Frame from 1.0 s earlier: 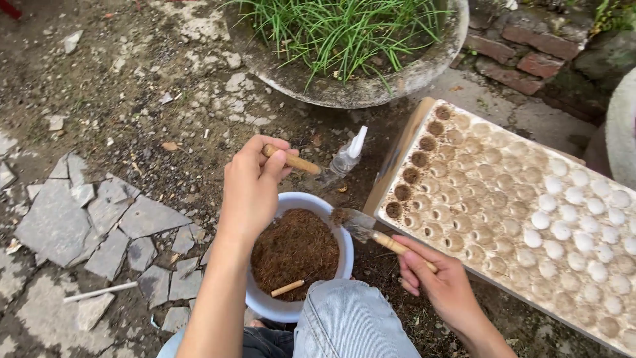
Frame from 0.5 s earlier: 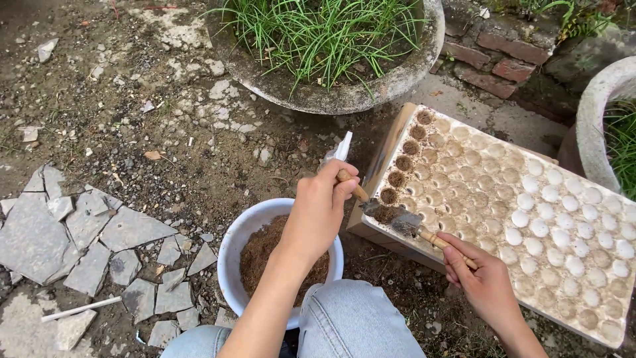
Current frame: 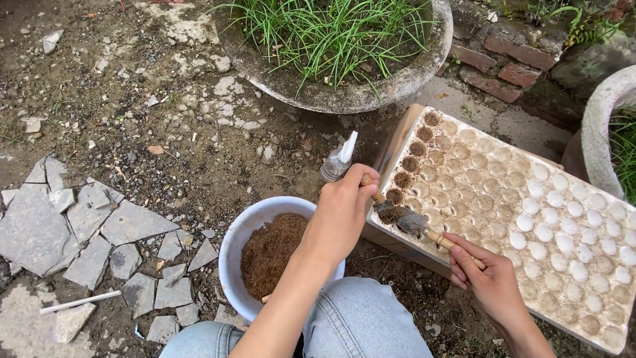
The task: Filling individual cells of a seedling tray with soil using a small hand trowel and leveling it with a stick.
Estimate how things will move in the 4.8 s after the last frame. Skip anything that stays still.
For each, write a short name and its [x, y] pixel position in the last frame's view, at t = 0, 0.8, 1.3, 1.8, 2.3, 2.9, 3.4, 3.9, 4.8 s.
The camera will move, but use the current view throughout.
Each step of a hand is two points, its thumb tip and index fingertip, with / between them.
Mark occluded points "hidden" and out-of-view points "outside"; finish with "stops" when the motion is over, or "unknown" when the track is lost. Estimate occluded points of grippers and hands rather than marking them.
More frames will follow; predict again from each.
small wooden-handled trowel with narrow blade: [377, 196] [374, 194] [371, 193] [372, 192] [251, 221] [265, 249] stops
small wooden-handled shovel with wide blade: [439, 239] [437, 243] [426, 237] [434, 239] [315, 254] [293, 259] stops
left hand: [371, 188]/[378, 179] [377, 193]/[375, 178] [376, 194]/[373, 181] [368, 184]/[369, 178] [247, 200]/[255, 207] [302, 180]/[299, 175] outside outside [198, 160]/[205, 193]
right hand: [456, 255]/[447, 236] [453, 256]/[443, 240] [439, 250]/[432, 232] [453, 257]/[442, 235] [330, 269]/[328, 244] [565, 307]/[564, 307] unknown

